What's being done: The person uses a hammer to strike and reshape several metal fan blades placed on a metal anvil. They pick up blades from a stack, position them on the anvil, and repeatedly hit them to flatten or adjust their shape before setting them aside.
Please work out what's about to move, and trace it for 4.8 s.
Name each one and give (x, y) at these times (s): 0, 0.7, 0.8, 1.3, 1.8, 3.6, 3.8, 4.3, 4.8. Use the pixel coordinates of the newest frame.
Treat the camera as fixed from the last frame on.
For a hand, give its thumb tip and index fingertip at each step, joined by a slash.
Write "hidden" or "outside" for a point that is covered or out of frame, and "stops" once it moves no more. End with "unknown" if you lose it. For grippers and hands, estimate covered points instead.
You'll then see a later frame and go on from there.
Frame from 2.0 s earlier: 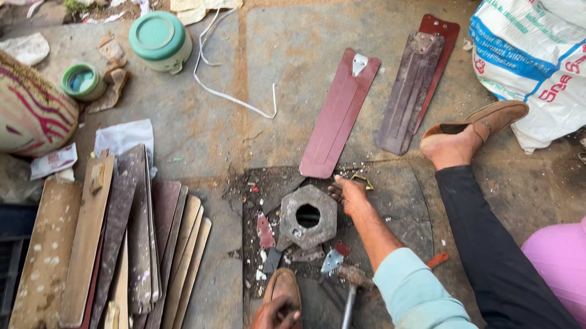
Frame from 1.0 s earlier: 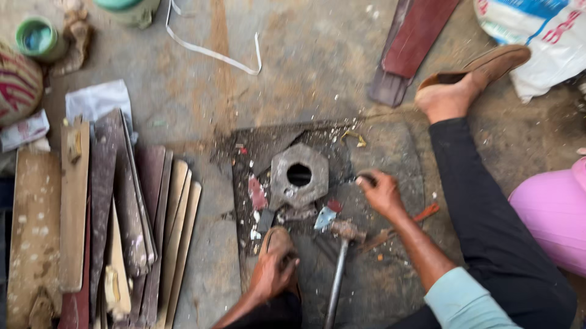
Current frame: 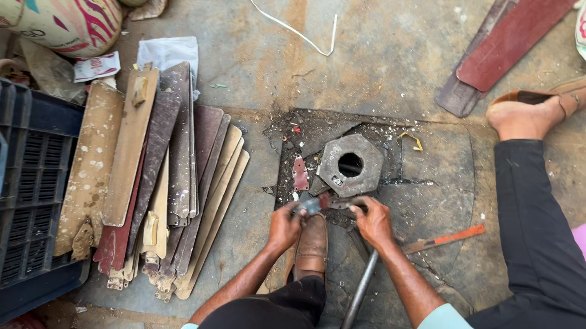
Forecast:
dark purple-grey fan blade: (154, 160) (154, 160) (154, 160) (154, 160) (154, 160) (120, 158) (135, 169) (295, 239) (380, 156)
light blue metal bracket: (309, 205) (295, 182) stops
small dark red bracket: (323, 199) (304, 181) (304, 181) (304, 181) hidden hidden hidden hidden hidden
grey-brown metal bracket: (342, 203) (339, 201) (337, 202) (326, 201) (304, 171) stops
left hand: (304, 212)/(305, 207) (286, 226)/(283, 218) (289, 228)/(286, 220) (252, 212)/(249, 207) (185, 198)/(175, 196) (115, 220)/(114, 212) (94, 215)/(97, 208) (251, 188)/(248, 174) (309, 194)/(290, 158)
right hand: (351, 207)/(352, 202) (345, 210)/(358, 202) (345, 210)/(356, 201) (340, 209)/(347, 198) (328, 193)/(332, 188) (382, 226)/(389, 209) (380, 223)/(387, 205) (364, 222)/(393, 197) (406, 179)/(401, 181)

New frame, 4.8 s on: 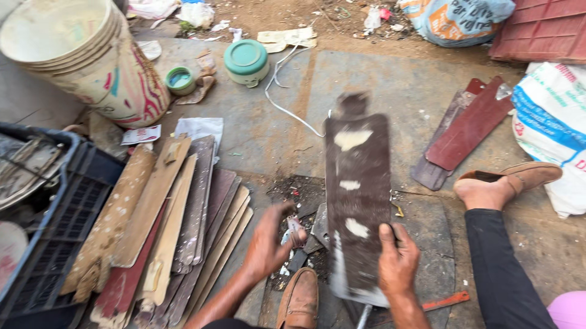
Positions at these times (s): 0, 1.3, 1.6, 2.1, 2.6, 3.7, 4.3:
dark purple-grey fan blade: (359, 203) (306, 262) (306, 262) (315, 250) (311, 254) (314, 256) (316, 251)
hammer with metal handle: (364, 315) (364, 315) (364, 315) (375, 321) (374, 322) (376, 293) (372, 206)
left hand: (304, 230)/(291, 201) (281, 275)/(280, 285) (292, 283)/(289, 283) (288, 275)/(295, 259) (287, 269)/(294, 255) (308, 251)/(294, 246) (309, 251)/(292, 249)
right hand: (383, 226)/(380, 229) (374, 310)/(377, 306) (371, 326)/outside outside outside (387, 310)/(386, 310) (407, 258)/(414, 256)

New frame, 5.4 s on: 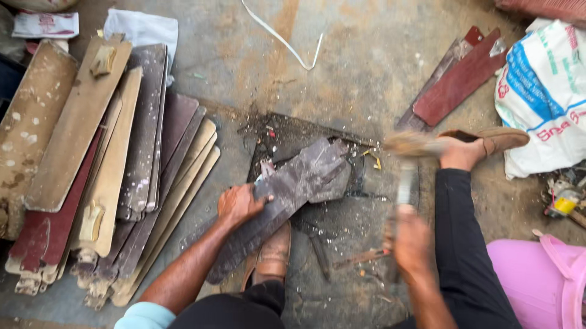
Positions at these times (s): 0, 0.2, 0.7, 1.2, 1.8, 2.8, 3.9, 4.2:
dark purple-grey fan blade: (273, 203) (271, 202) (268, 203) (274, 204) (277, 202) (279, 186) stops
hammer with metal handle: (406, 187) (531, 196) (385, 184) (350, 181) (411, 168) (378, 174) (499, 184) (341, 188)
left hand: (272, 199)/(253, 194) (271, 198)/(252, 195) (270, 198)/(252, 194) (273, 200)/(255, 192) (274, 198)/(256, 194) (277, 182)/(260, 176) (284, 181)/(265, 172) (283, 179)/(266, 167)
right hand: (407, 211)/(394, 221) (484, 208)/(451, 202) (388, 209)/(379, 216) (350, 192)/(356, 204) (367, 183)/(369, 189) (383, 195)/(372, 205) (397, 189)/(389, 191) (348, 202)/(345, 216)

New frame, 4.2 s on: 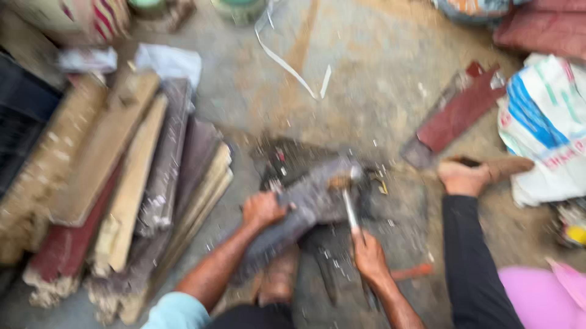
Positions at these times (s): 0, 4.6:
dark purple-grey fan blade: (291, 212) (301, 111)
beige speckled fan blade: (103, 146) (131, 147)
hammer with metal handle: (352, 215) (362, 252)
left hand: (295, 205)/(278, 194) (170, 178)/(125, 158)

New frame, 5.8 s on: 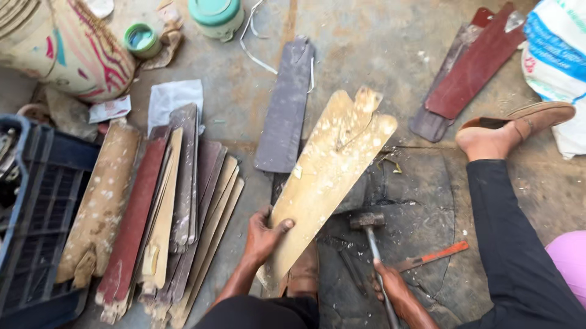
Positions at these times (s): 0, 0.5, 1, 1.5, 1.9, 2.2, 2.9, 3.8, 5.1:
beige speckled fan blade: (325, 183) (310, 220) (309, 220) (302, 218) (307, 216) (305, 224) (305, 221) (317, 209) (312, 237)
hammer with metal handle: (375, 253) (378, 258) (489, 189) (377, 211) (436, 182) (408, 199) (383, 211) (374, 247) (379, 277)
beige blade bracket: (359, 114) (348, 157) (348, 162) hidden hidden hidden hidden hidden hidden
left hand: (292, 224)/(284, 216) (293, 229)/(278, 227) (293, 231)/(276, 231) (293, 229)/(277, 225) (292, 229)/(277, 227) (290, 232)/(274, 228) (294, 228)/(277, 226) (298, 223)/(282, 223) (290, 262)/(298, 245)
right hand: (377, 261)/(373, 278) (380, 265)/(377, 282) (451, 231)/(447, 221) (379, 229)/(383, 242) (411, 214)/(410, 209) (410, 219)/(408, 233) (385, 222)/(382, 238) (379, 257)/(380, 269) (370, 287)/(385, 286)

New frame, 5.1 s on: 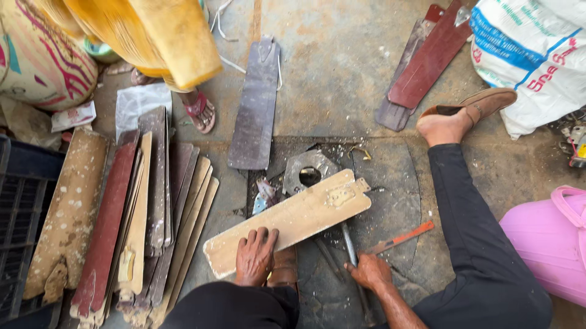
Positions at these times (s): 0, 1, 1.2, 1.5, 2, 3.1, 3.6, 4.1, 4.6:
beige speckled fan blade: (287, 224) (294, 231) (294, 231) (294, 230) (289, 228) (254, 220) (258, 225) (260, 224) (266, 224)
beige blade bracket: hidden hidden hidden hidden hidden (306, 174) (306, 170) (276, 145) (276, 145)
left hand: (268, 250)/(274, 233) (267, 251)/(253, 240) (269, 250)/(254, 234) (275, 245)/(262, 223) (285, 244)/(262, 220) (254, 273)/(240, 242) (254, 279)/(240, 246) (256, 276)/(243, 243) (260, 276)/(246, 243)
right hand: (346, 265)/(359, 262) (348, 251)/(357, 254) (348, 252)/(356, 256) (347, 255)/(355, 259) (347, 257)/(355, 260) (335, 214)/(338, 210) (317, 174)/(318, 171) (319, 170)/(325, 154) (301, 186)/(316, 152)

